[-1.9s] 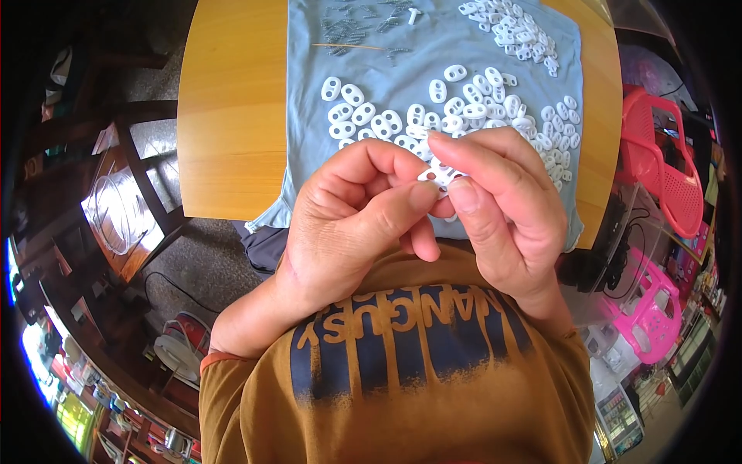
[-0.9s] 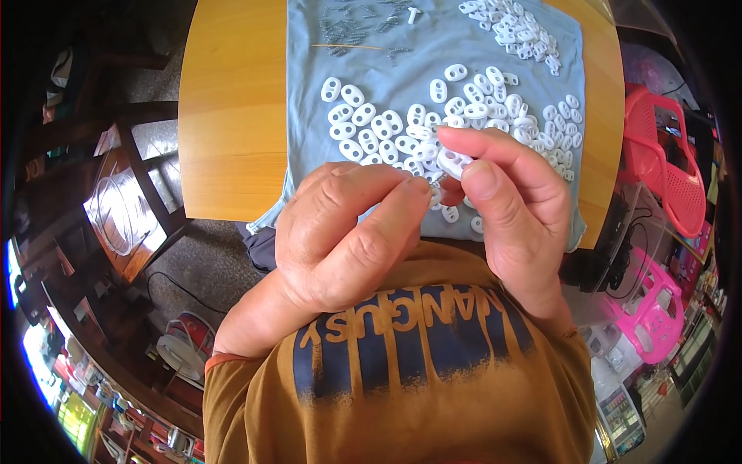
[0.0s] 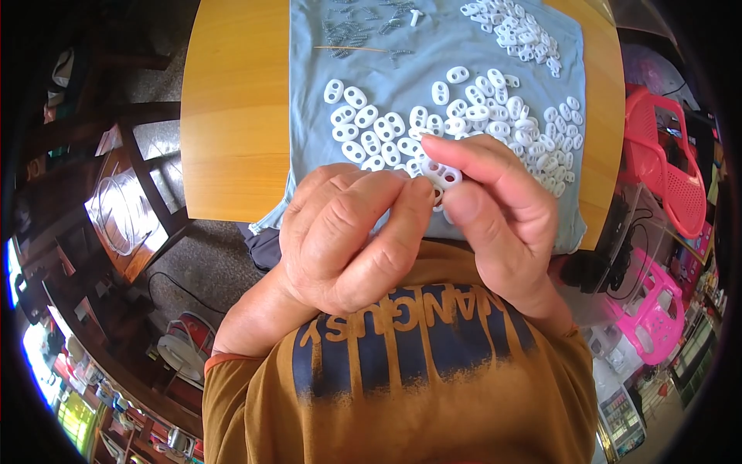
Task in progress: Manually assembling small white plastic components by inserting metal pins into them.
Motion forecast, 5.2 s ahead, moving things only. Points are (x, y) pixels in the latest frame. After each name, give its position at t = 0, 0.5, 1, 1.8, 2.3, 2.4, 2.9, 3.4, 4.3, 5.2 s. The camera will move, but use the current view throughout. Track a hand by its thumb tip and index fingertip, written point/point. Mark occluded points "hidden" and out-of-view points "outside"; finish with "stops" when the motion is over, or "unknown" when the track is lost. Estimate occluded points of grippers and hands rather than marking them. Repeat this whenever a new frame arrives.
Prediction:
white oval cord lock shell: (442, 173) (452, 180) (441, 194) (440, 182) (445, 182) (448, 184) (454, 181) (456, 179) (471, 201) (491, 216)
white two-hole plunger insert: hidden hidden hidden hidden hidden hidden (446, 198) (452, 196) (468, 210) (487, 229)
left hand: (406, 202)/(418, 187) (415, 213)/(437, 188) (412, 238)/(426, 216) (409, 218)/(422, 208) (414, 221)/(423, 204) (414, 222)/(428, 205) (425, 215)/(420, 175) (430, 214)/(433, 165) (446, 227)/(445, 189) (471, 242)/(474, 186)
right hand: (442, 199)/(435, 146) (445, 214)/(439, 149) (449, 217)/(431, 163) (449, 198)/(434, 160) (433, 226)/(430, 159) (437, 228)/(432, 161) (450, 220)/(442, 156) (457, 214)/(444, 149) (475, 224)/(452, 175) (508, 238)/(471, 171)

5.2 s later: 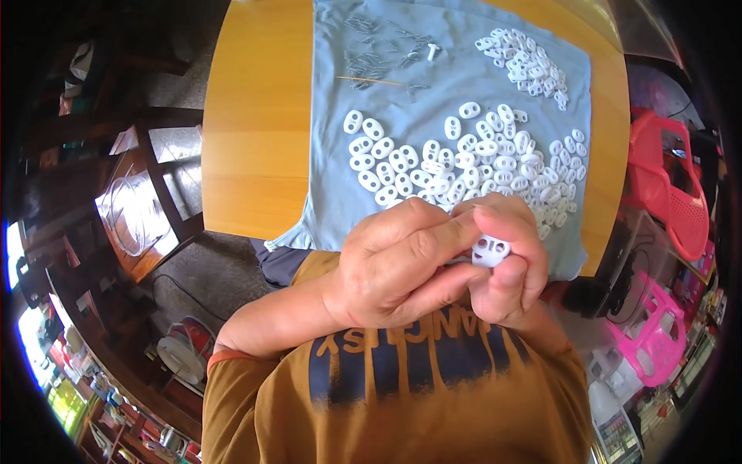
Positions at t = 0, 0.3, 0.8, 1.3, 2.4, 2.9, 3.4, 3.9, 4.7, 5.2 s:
white oval cord lock shell: (492, 248) (490, 246) (471, 253) (428, 144) hidden hidden hidden hidden hidden hidden
left hand: (472, 270)/(478, 222) (471, 265)/(474, 225) (459, 258)/(457, 228) (419, 153)/(423, 141) (354, 214)/(366, 201) (261, 259)/(261, 251) (195, 211)/(195, 200) (202, 155)/(220, 153) (197, 165)/(208, 148) (202, 196)/(201, 182)
right hand: (505, 269)/(475, 208) (502, 263)/(472, 210) (487, 267)/(456, 226) (463, 221)/(458, 173) (628, 418)/(614, 410) unknown

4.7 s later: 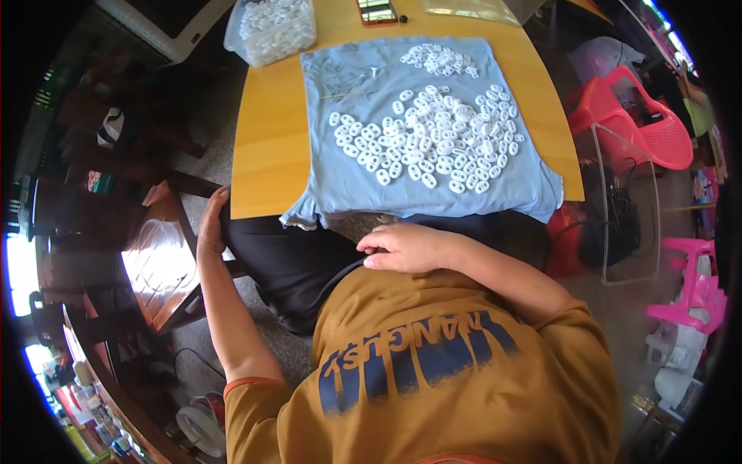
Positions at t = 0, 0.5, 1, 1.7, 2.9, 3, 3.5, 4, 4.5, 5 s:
small metal spring: hidden hidden hidden hidden (365, 91) (365, 91) (368, 94) (367, 87) (369, 114) (360, 119)
left hand: (224, 192)/(232, 184) (227, 219)/(227, 209) (317, 134)/(315, 127) (439, 92)/(438, 86) (348, 146)/(344, 124) (351, 145)/(346, 123) (353, 142)/(349, 120) (346, 142)/(342, 124) (359, 131)/(361, 118) (355, 129)/(353, 127)
right hand: (371, 264)/(366, 250) (471, 140)/(465, 128) (476, 125)/(469, 110) (489, 116)/(487, 105) (389, 93)/(377, 84) (387, 93)/(376, 84) (392, 94)/(382, 88) (381, 91)/(375, 84) (379, 110)/(371, 99) (374, 125)/(359, 96)

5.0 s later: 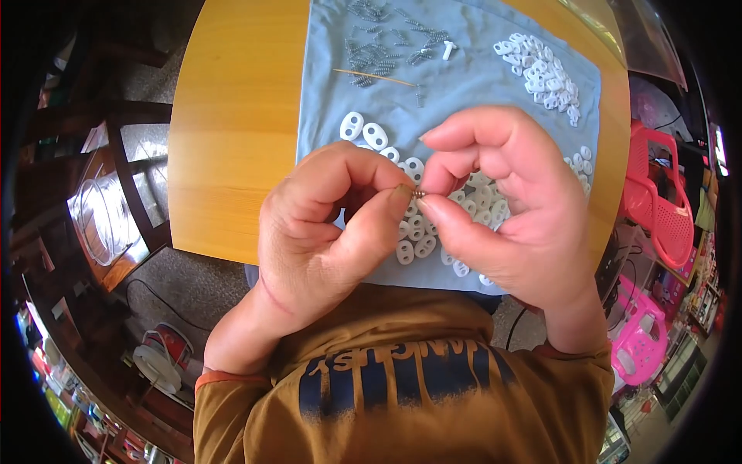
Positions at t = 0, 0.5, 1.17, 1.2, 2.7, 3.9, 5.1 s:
small metal spring: (417, 194) (404, 232) hidden hidden (432, 267) (444, 280) (420, 263)
white two-hole plunger insert: hidden hidden hidden hidden (421, 264) (437, 282) (412, 260)
left hand: (397, 200)/(395, 193) (381, 234)/(382, 231) (406, 268)/(416, 257) (405, 266)/(418, 256) (409, 273)/(414, 256) (422, 291)/(430, 273) (399, 270)/(397, 252)
right hand: (436, 206)/(432, 137) (463, 99)/(466, 72) (436, 277)/(427, 259) (437, 277)/(427, 260) (442, 268)/(447, 262) (450, 279)/(457, 266) (590, 130)/(589, 125)

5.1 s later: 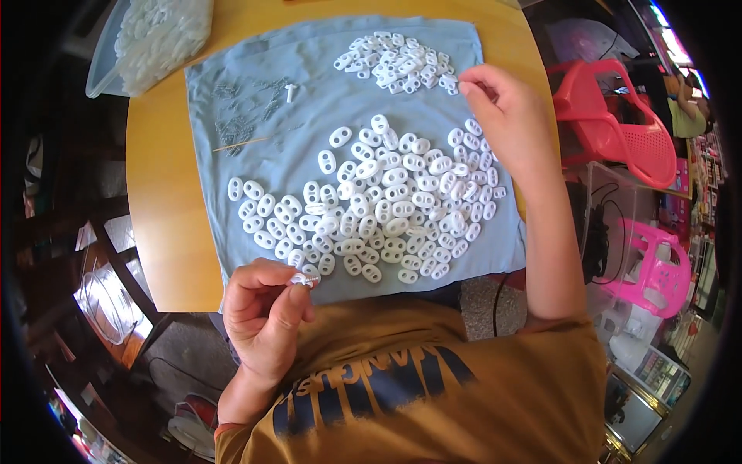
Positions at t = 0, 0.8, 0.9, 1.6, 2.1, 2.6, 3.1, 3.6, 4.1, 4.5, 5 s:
small metal spring: (315, 280) (306, 281) (307, 280) (329, 264) (308, 261) (333, 267) (340, 265) hidden hidden hidden hidden
white two-hole plunger insert: (303, 280) (295, 282) (295, 281) (312, 266) (293, 265) (318, 269) (327, 267) (330, 267) (335, 264) (342, 272) (345, 277)
white oval cord lock shell: hidden hidden hidden (328, 252) (327, 267) (345, 257) (344, 260) (339, 260) (340, 256) (344, 261) (344, 265)
left hand: (296, 290)/(284, 275) (292, 292)/(279, 276) (291, 291)/(280, 277) (311, 284)/(305, 247) (292, 280)/(283, 247) (316, 283)/(309, 251) (325, 283)/(319, 255) (333, 288)/(324, 255) (334, 287)/(322, 238) (339, 291)/(327, 238) (342, 295)/(334, 244)
right hand: (470, 88)/(472, 83) (435, 158)/(433, 149) (439, 151)/(436, 142) (355, 248)/(329, 232) (350, 272)/(330, 258) (362, 255)/(348, 234) (358, 262)/(345, 243) (354, 265)/(345, 246) (359, 260)/(339, 244) (361, 263)/(339, 246) (361, 267)/(342, 249)

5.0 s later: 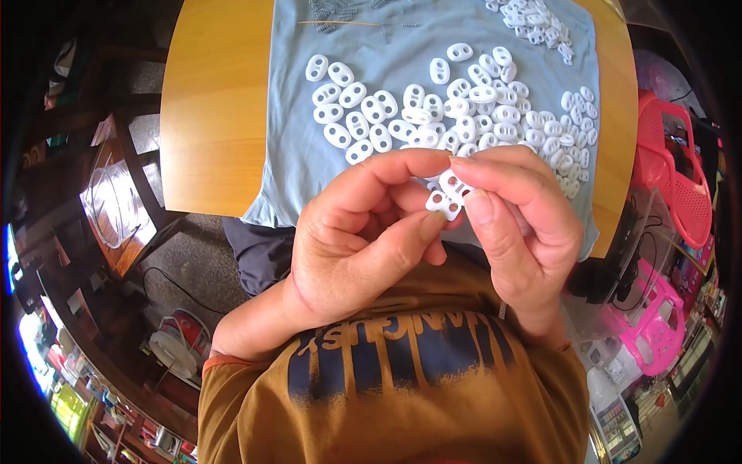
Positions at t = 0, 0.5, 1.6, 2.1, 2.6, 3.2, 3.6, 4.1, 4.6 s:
white oval cord lock shell: (457, 187) (457, 188) (457, 205) (318, 12) hidden hidden hidden hidden hidden
small metal spring: hidden hidden hidden hidden hidden (417, 26) (457, 76) (508, 166) (547, 155)
left hand: (431, 227)/(441, 161) (434, 229)/(439, 149) (437, 229)/(450, 178) (294, 27)/outside outside (389, 29)/(398, 16) (394, 30)/(398, 21) (480, 158)/(525, 130) (498, 56)/(517, 43)
right hand: (473, 196)/(464, 165) (462, 221)/(453, 161) (472, 219)/(458, 172) (492, 211)/(523, 147) (514, 195)/(520, 166) (539, 199)/(551, 174) (535, 200)/(550, 170) (527, 177)/(523, 145) (561, 166)/(568, 148)

